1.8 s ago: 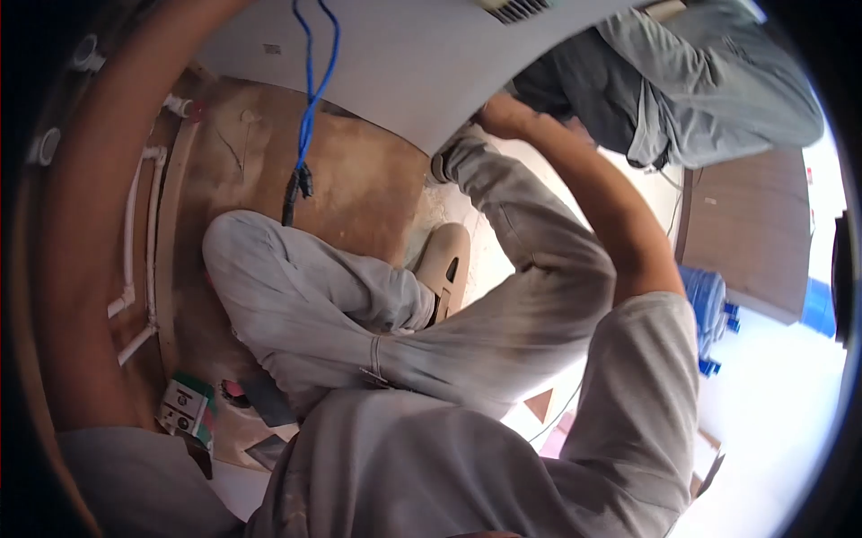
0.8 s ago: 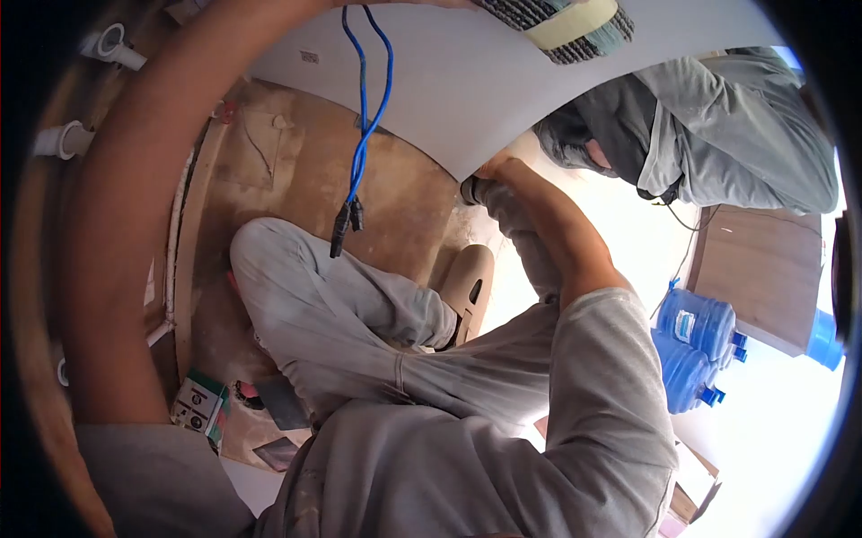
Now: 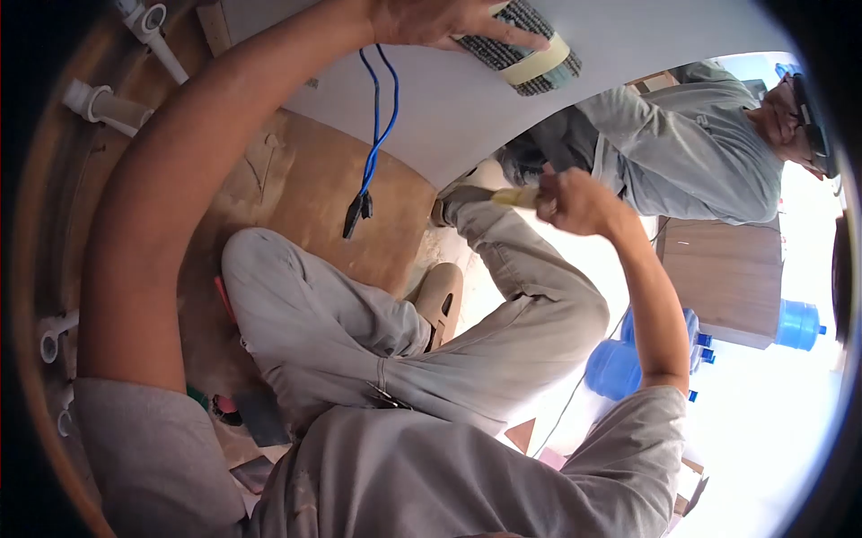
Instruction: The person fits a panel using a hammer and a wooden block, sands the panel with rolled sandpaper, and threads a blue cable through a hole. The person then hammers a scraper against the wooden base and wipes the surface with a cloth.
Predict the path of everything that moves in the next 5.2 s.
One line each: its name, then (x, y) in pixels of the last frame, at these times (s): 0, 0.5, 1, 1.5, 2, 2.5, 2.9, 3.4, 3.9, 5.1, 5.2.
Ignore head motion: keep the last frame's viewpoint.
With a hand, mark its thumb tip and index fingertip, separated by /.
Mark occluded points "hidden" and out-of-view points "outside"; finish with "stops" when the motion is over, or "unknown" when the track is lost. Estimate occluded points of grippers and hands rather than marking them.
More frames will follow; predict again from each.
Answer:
taped roll of dark ribbed material: (501, 34) outside (661, 43) (536, 46) (480, 60) (492, 22) outside (279, 4) (307, 54) (313, 83) (314, 84)
yellow-handled scraper: (501, 196) (415, 227) stops
left hand: (479, 45)/(551, 47) (497, 32)/(570, 36) (634, 37)/(713, 55) (563, 69)/(613, 87) (489, 85)/(531, 105) (492, 35)/(544, 54) outside (317, 18)/(247, 9) (337, 44)/(270, 52) (322, 71)/(274, 91) (327, 71)/(279, 89)
right hand: (542, 208)/(546, 204) (547, 107)/(562, 54) unknown

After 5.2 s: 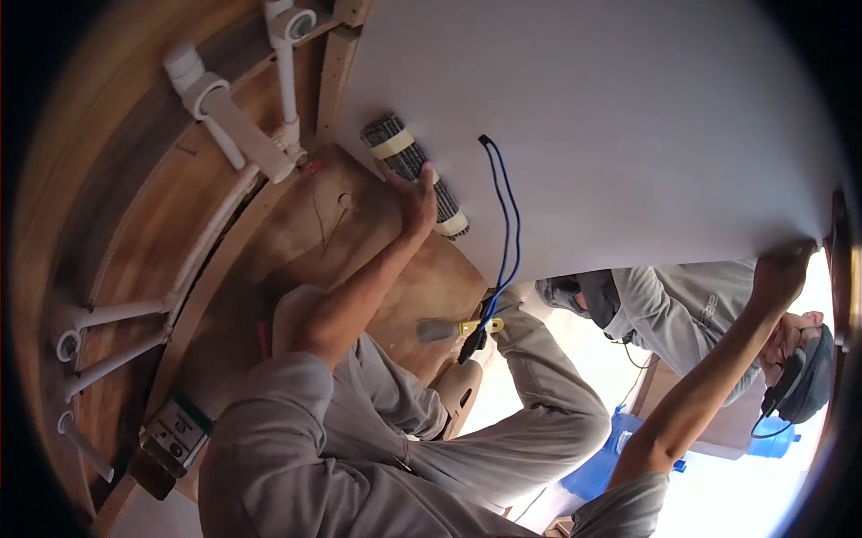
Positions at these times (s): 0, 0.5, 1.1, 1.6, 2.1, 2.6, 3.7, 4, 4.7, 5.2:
taped roll of dark ribbed material: (412, 171) (460, 154) (464, 145) (466, 141) (464, 141) (459, 139) (449, 136) (472, 126) (388, 94) (431, 177)
twisted blue cable with black plugs: (509, 253) (492, 264) (461, 255) (432, 240) (423, 225) (433, 241) (459, 249) (466, 249) stops
left hand: (430, 165)/(376, 160) (492, 176)/(416, 134) (491, 170)/(438, 135) (482, 178)/(420, 140) (488, 163)/(426, 126) (487, 181)/(422, 144) (474, 163)/(404, 133) (461, 156)/(426, 105) (407, 119)/(347, 85) (457, 181)/(395, 166)
right hand: (792, 242)/(799, 237) (496, 181)/(501, 173) (485, 174)/(493, 167) (475, 167)/(476, 161) (467, 162)/(478, 160) (467, 171)/(486, 159) (480, 171)/(489, 151) (480, 168)/(490, 147) (484, 170)/(489, 152) (480, 166)/(492, 145)

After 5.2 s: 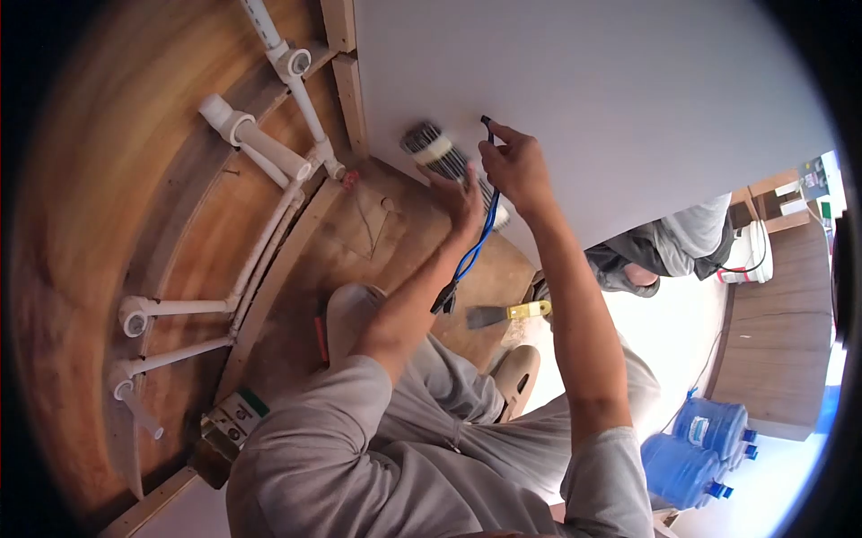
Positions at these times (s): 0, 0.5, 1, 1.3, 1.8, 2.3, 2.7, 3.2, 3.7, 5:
taped roll of dark ribbed material: (446, 163) (449, 151) (418, 167) (485, 212) (518, 238) (413, 206) (283, 365) (291, 355) (283, 337) (283, 337)
claw hammer with orange and black handle: (322, 342) (322, 342) (322, 342) (322, 342) (322, 342) (322, 342) (322, 342) (322, 342) (322, 342) (358, 419)
dark gray-faced wooden block: hidden hidden hidden hidden hidden hidden (317, 451) (317, 451) (319, 446) (286, 393)
twisted blue cable with black plugs: (488, 223) (474, 232) (497, 233) (500, 237) (503, 229) (499, 230) (501, 217) (491, 227) stops
left hand: (479, 166)/(421, 163) (532, 156)/(475, 144) (419, 148)/(385, 155) (484, 200)/(468, 207) (518, 223)/(506, 228) (399, 165)/(408, 177) (300, 371)/(259, 331) (303, 366)/(263, 344) (339, 455)/(306, 439) (255, 383)/(284, 357)
right hand: (482, 142)/(494, 123) (486, 149)/(496, 129) (489, 146)/(489, 136) (491, 148)/(490, 130) (483, 151)/(489, 130) (491, 151)/(486, 128) (489, 140)/(487, 123) (533, 286)/(530, 276) (365, 357)/(359, 349) (417, 413)/(411, 361)

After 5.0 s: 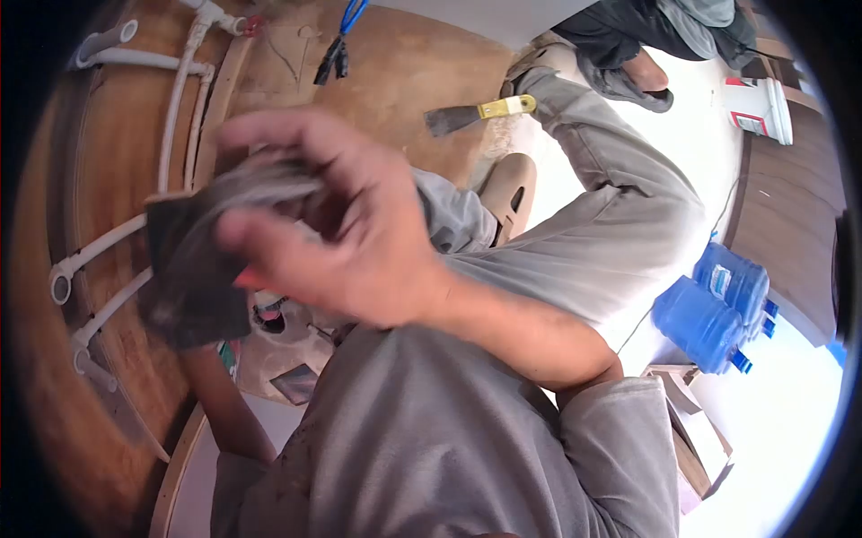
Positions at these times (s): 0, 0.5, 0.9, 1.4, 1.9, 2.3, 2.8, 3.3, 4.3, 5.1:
yellow-handled scraper: (480, 113) (480, 113) (480, 113) (446, 114) (415, 102) stops
claw hammer with orange and black handle: (250, 278) (397, 222) (587, 135) (575, 66) (510, 76) (430, 56) (411, 39) (372, 52) (382, 51) (372, 39)
dark gray-faced wooden block: (195, 276) (363, 88) (442, 29) (424, 20) (373, 6) (341, 4) (296, 5) (301, 6) (298, 2) (281, 3)
left hand: (171, 280)/(203, 236) (337, 80)/(361, 84) (433, 55)/(460, 25) (442, 117)/(457, 94) (376, 46)/(388, 27) (334, 39)/(331, 16) (287, 42)/(279, 24) (291, 33)/(281, 29) (307, 23)/(273, 25) (304, 31)/(276, 25)
right hand: (221, 238)/(233, 153) (445, 118)/(360, 136) (573, 57)/(565, 65) (562, 62)/(540, 36) (486, 79)/(478, 68) (407, 58)/(402, 49) (391, 39)/(391, 31) (366, 50)/(359, 43) (372, 50)/(363, 39) (358, 41)/(364, 39)

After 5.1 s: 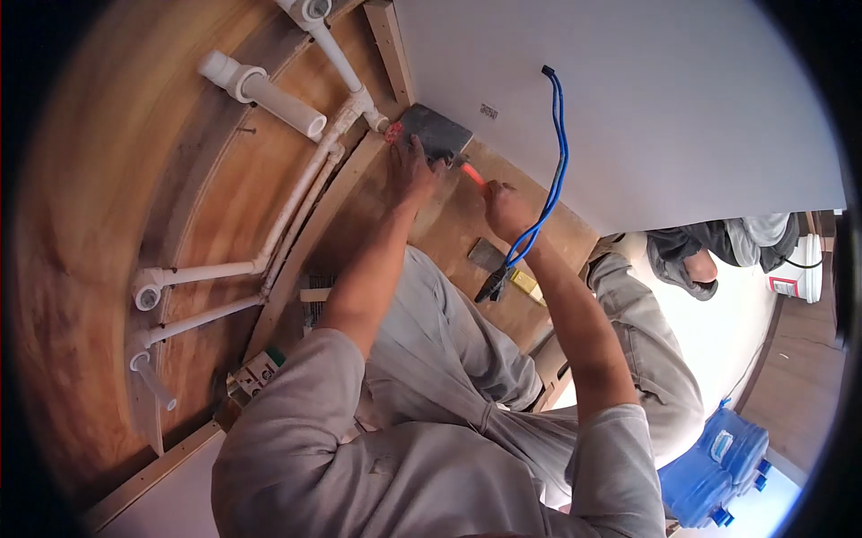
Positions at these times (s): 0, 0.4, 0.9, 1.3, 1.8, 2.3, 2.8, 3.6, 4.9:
claw hammer with orange and black handle: (490, 191) (481, 206) (481, 198) (516, 217) (519, 222) (537, 237) (521, 234) (571, 258) (596, 280)
dark gray-faced wooden block: (434, 134) (437, 134) (439, 136) (463, 151) (484, 166) (497, 176) (505, 178) (536, 203) (582, 238)
left hand: (436, 158)/(412, 137) (410, 134)/(405, 141) (415, 131)/(401, 126) (451, 152)/(433, 152) (469, 155)/(452, 160) (456, 175)/(454, 162) (457, 182)/(466, 164) (484, 201)/(490, 184) (516, 234)/(536, 216)
right hand: (483, 197)/(487, 194) (477, 210)/(467, 192) (476, 203)/(467, 186) (507, 223)/(502, 211) (508, 231)/(506, 216) (528, 241)/(524, 228) (518, 241)/(508, 222) (565, 262)/(559, 249) (600, 291)/(589, 269)

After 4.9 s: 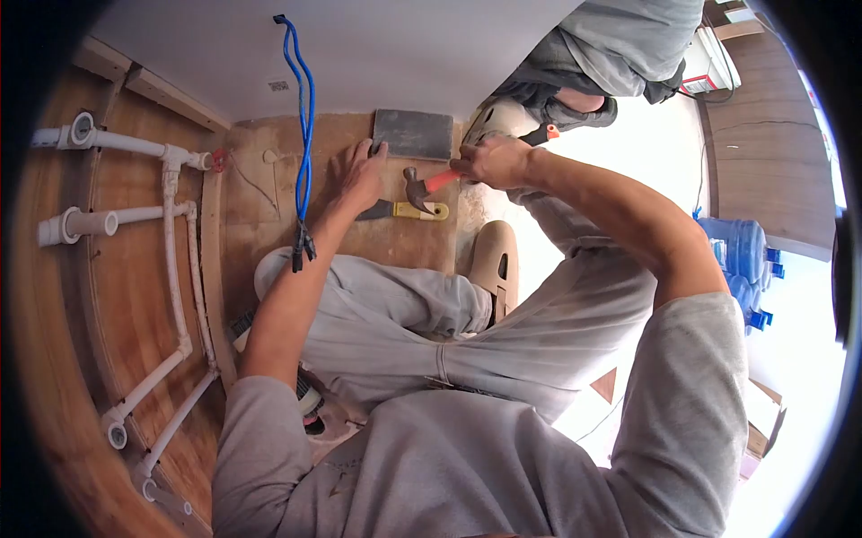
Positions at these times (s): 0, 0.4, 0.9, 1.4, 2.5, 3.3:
claw hammer with orange and black handle: (474, 165) (489, 162) (490, 173) (504, 161) (486, 157) (507, 135)
dark gray-faced wooden block: (412, 134) (444, 137) (443, 136) (438, 138) (402, 129) (405, 139)
left hand: (372, 172)/(381, 145) (394, 175)/(412, 148) (386, 175)/(413, 147) (399, 169)/(409, 149) (367, 133)/(365, 127) (389, 155)/(362, 113)
right hand: (485, 174)/(461, 160) (494, 177)/(477, 164) (495, 181)/(477, 174) (501, 177)/(489, 164) (484, 172)/(476, 160) (509, 142)/(498, 138)

